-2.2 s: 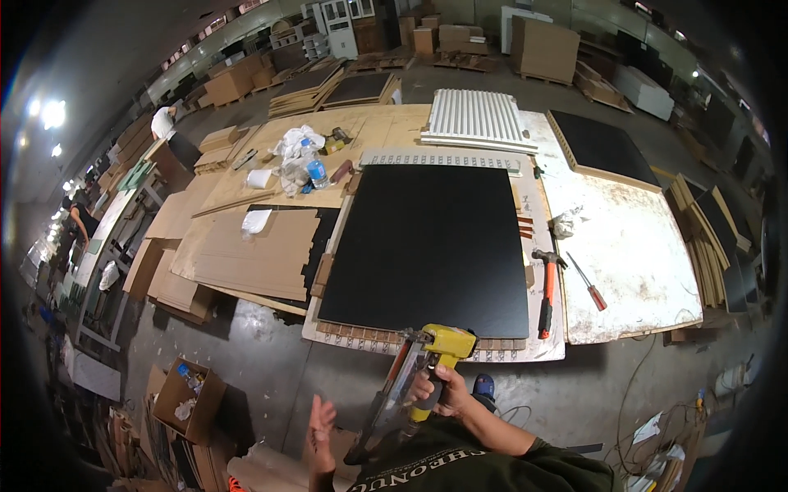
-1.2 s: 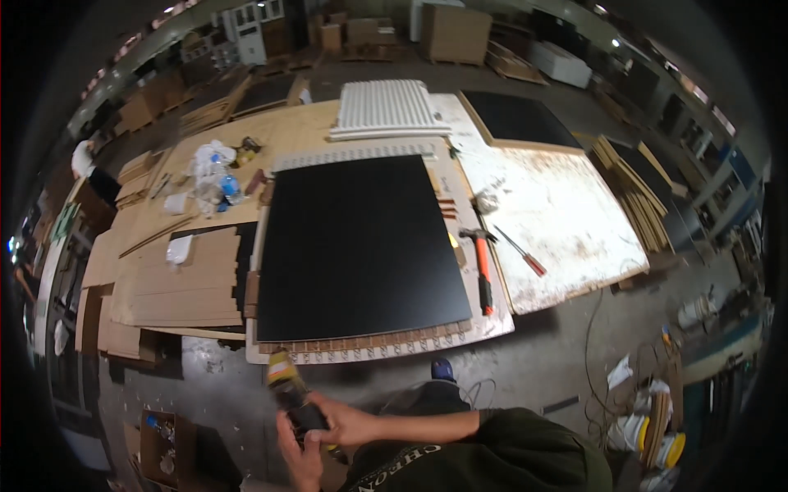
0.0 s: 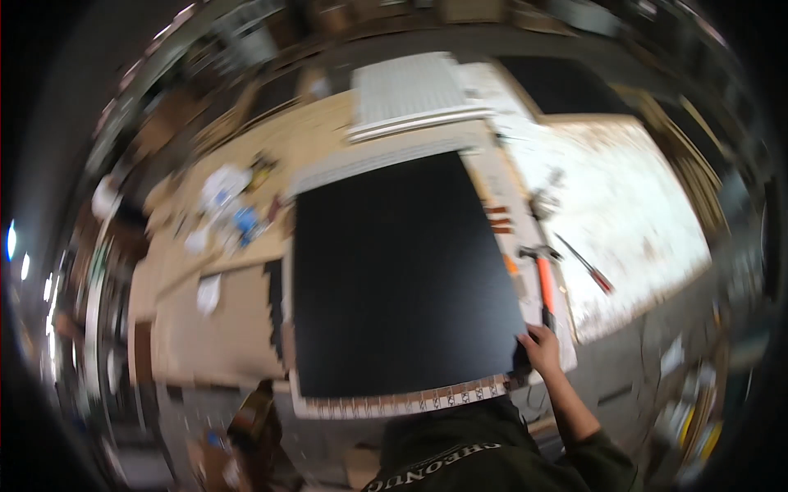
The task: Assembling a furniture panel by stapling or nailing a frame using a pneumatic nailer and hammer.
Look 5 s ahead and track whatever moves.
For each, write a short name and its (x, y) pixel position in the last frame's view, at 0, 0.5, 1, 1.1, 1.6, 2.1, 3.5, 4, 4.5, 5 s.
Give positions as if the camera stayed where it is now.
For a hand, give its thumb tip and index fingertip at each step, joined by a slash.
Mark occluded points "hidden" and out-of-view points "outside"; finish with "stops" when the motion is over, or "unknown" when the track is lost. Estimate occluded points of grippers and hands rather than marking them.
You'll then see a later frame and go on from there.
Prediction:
yellow pneumatic nail gun: (252, 421) (354, 262) (458, 239) (458, 239) (454, 238) (478, 240) (274, 464) (256, 437) (232, 422) (215, 408)
left hand: (273, 431)/(256, 418) (361, 294)/(343, 266) (464, 252)/(453, 244) (464, 251)/(455, 244) (459, 250)/(450, 246) (484, 257)/(469, 250) (283, 467)/(275, 460) (262, 443)/(256, 435) (236, 427)/(233, 418) (220, 416)/(221, 409)
right hand: (522, 337)/(526, 327) (492, 277)/(500, 265) (489, 274)/(498, 264) (489, 274)/(497, 264) (488, 276)/(495, 265) (487, 280)/(495, 269) (352, 282)/(365, 245) (386, 249)/(411, 227) (328, 325)/(350, 294) (483, 252)/(502, 236)

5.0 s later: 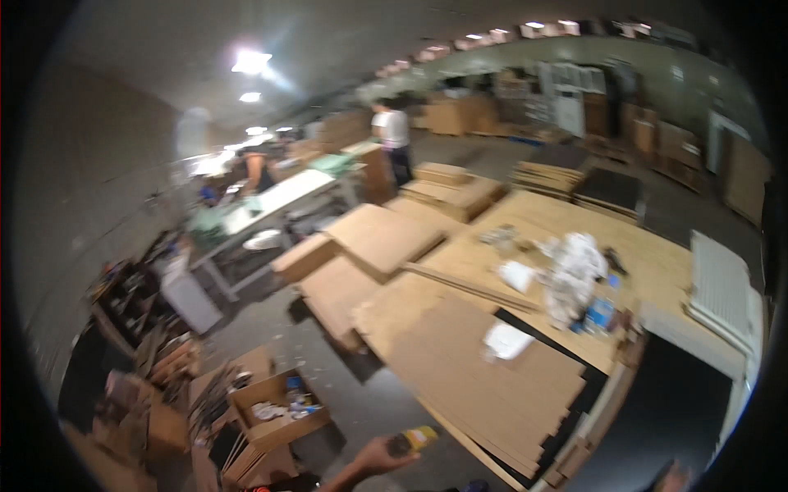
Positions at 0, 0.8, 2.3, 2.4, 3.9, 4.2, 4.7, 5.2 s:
yellow pneumatic nail gun: (411, 442) (615, 370) (613, 375) (613, 376) (518, 448) outside outside outside
left hand: (416, 458)/(411, 445) (612, 385)/(601, 378) (611, 384)/(604, 382) (611, 383)/(605, 382) (522, 468)/(512, 457) outside outside outside
right hand: (669, 455)/(686, 451) (587, 425)/(617, 405) unknown

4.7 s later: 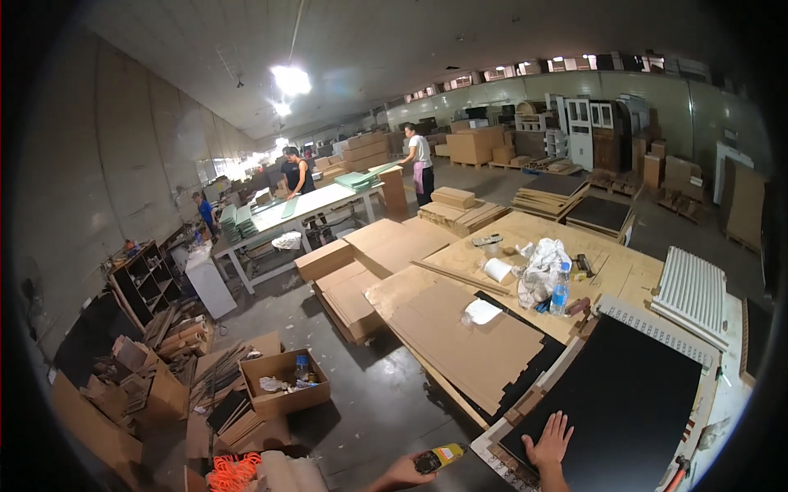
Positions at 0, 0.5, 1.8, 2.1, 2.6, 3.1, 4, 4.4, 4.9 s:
yellow pneumatic nail gun: (438, 459) (400, 460) (421, 468) (405, 472) (407, 470) (437, 434) (478, 423) (486, 421) (492, 419)
left hand: (437, 473)/(433, 455) (397, 471)/(400, 458) (414, 478)/(417, 465) (400, 487)/(404, 467) (401, 486)/(402, 473) (430, 448)/(428, 444) (473, 433)/(470, 431) (481, 430)/(480, 427) (487, 429)/(485, 424)
right hand: (526, 435)/(558, 414) (562, 431)/(596, 423) (558, 448)/(588, 428) (619, 462)/(644, 452) (509, 463)/(540, 440) (499, 447)/(528, 424) (581, 476)/(608, 462) outside outside

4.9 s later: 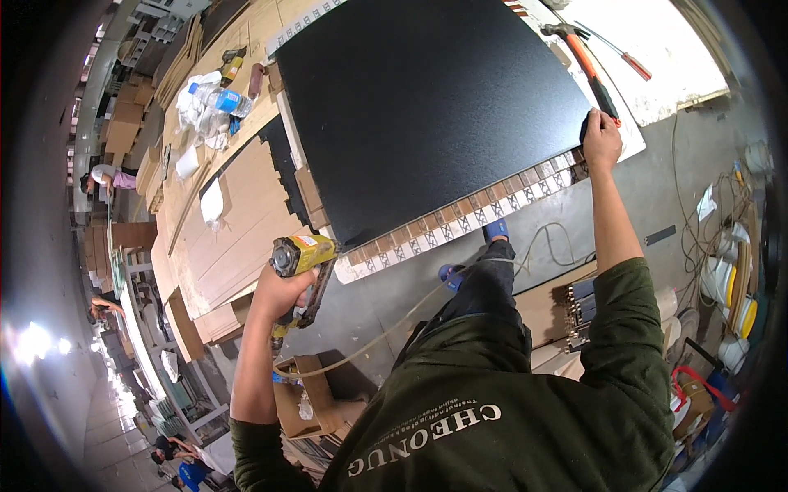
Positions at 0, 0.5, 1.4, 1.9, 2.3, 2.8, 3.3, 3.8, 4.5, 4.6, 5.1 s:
yellow pneumatic nail gun: (305, 261) (316, 253) (327, 246) (330, 245) (342, 241) (350, 233) (357, 228) (365, 226) (382, 215) (387, 212) (392, 208)
left hand: (316, 272)/(311, 269) (326, 268)/(322, 265) (338, 261)/(333, 258) (341, 261)/(333, 261) (353, 257)/(344, 254) (362, 250)/(353, 249) (366, 246)/(357, 245) (375, 246)/(367, 241) (393, 237)/(381, 229) (397, 233)/(386, 228) (401, 228)/(389, 221)

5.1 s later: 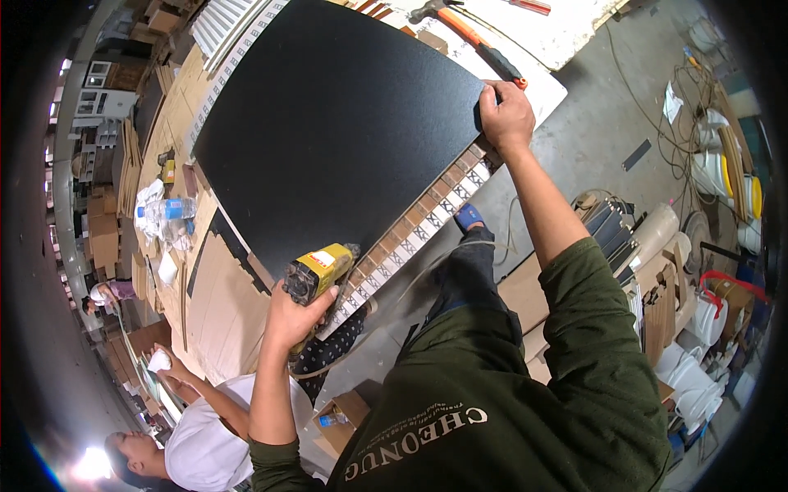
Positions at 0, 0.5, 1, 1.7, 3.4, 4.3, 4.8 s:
yellow pneumatic nail gun: (321, 274) (327, 259) (333, 258) (339, 248) (369, 246) (381, 218) (390, 212)
left hand: (334, 291)/(325, 284) (342, 278)/(333, 272) (348, 275)/(339, 271) (354, 262)/(345, 266) (387, 254)/(381, 254) (403, 229)/(393, 232) (412, 223)/(399, 226)

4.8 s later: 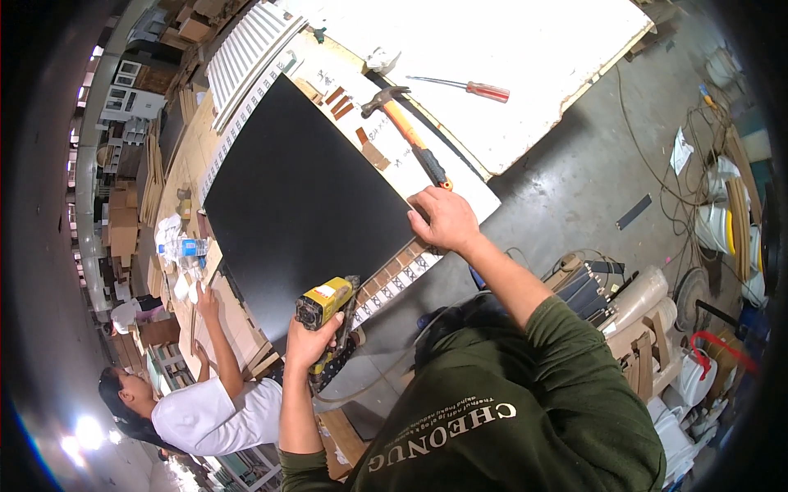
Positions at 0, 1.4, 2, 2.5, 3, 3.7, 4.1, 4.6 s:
yellow pneumatic nail gun: (327, 305) (344, 279) (353, 267) (362, 258) (374, 243) (300, 301) (167, 326) (179, 219)
left hand: (341, 316)/(335, 314) (358, 295)/(351, 287) (367, 285)/(359, 276) (372, 276)/(363, 268) (386, 263)/(376, 257) (318, 312)/(308, 308) (174, 326)/(172, 325) (186, 217)/(187, 223)
right hand: (415, 214)/(419, 205) (415, 211)/(416, 208) (419, 207)/(412, 201) (421, 206)/(410, 193) (423, 202)/(409, 185) (425, 202)/(417, 188) (293, 182)/(288, 181) (258, 178)/(257, 179)

